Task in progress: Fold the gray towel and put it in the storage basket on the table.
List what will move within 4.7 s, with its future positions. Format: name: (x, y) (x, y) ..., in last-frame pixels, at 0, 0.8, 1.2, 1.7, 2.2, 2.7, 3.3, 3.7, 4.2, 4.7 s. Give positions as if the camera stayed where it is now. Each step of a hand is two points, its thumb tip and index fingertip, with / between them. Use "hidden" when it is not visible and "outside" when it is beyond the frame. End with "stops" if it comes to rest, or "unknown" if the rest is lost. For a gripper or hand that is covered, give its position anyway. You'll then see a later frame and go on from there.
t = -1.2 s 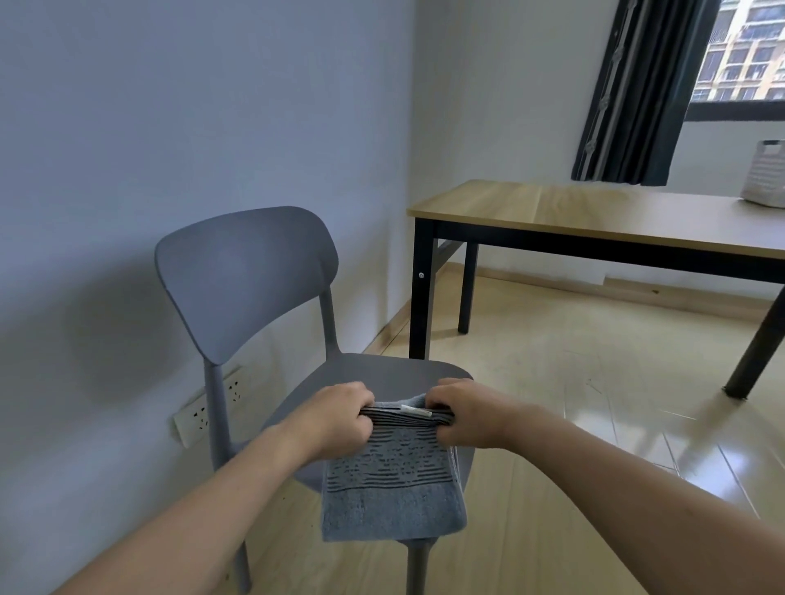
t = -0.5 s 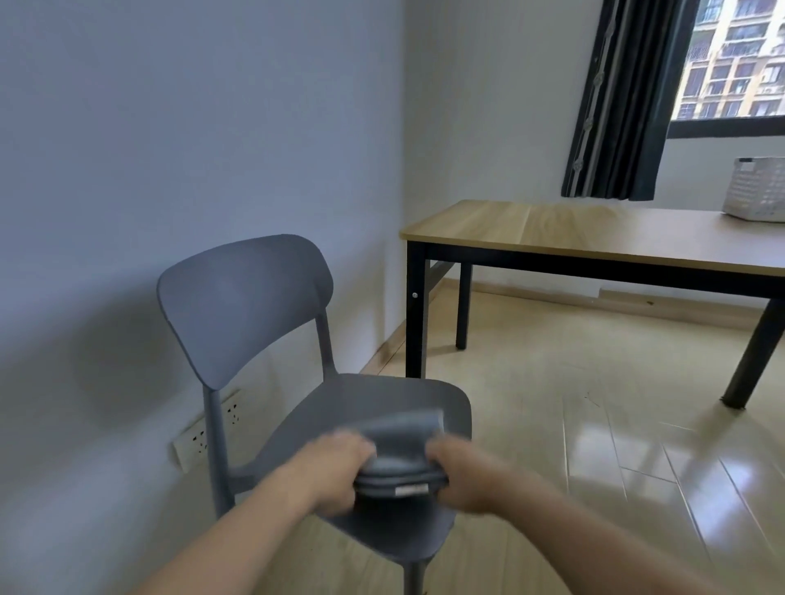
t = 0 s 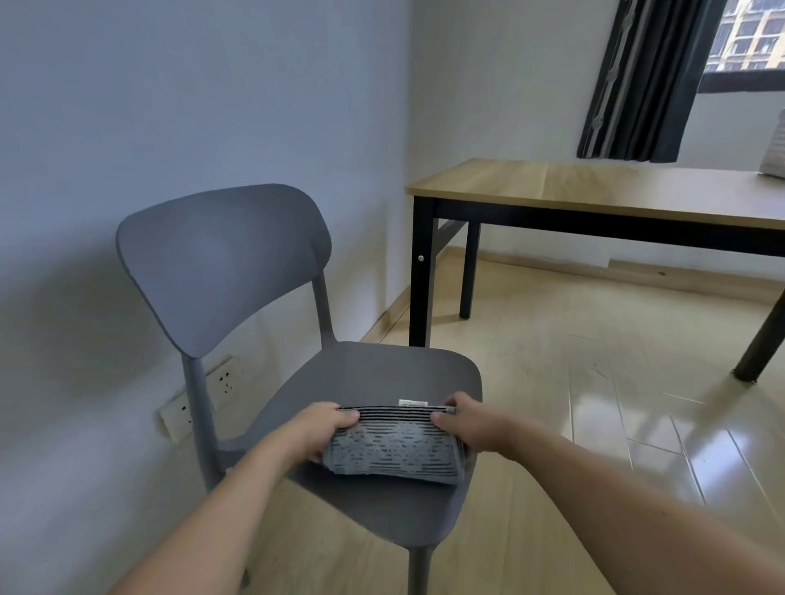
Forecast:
gray striped towel: (394, 443) (434, 398) (454, 365) outside outside outside outside outside outside outside
left hand: (362, 415)/(362, 423) (390, 336)/(391, 362) (401, 323)/(410, 347) outside outside outside outside outside outside outside
right hand: (429, 421)/(442, 420) (485, 351)/(479, 382) (494, 328)/(491, 352) outside outside outside outside outside outside outside

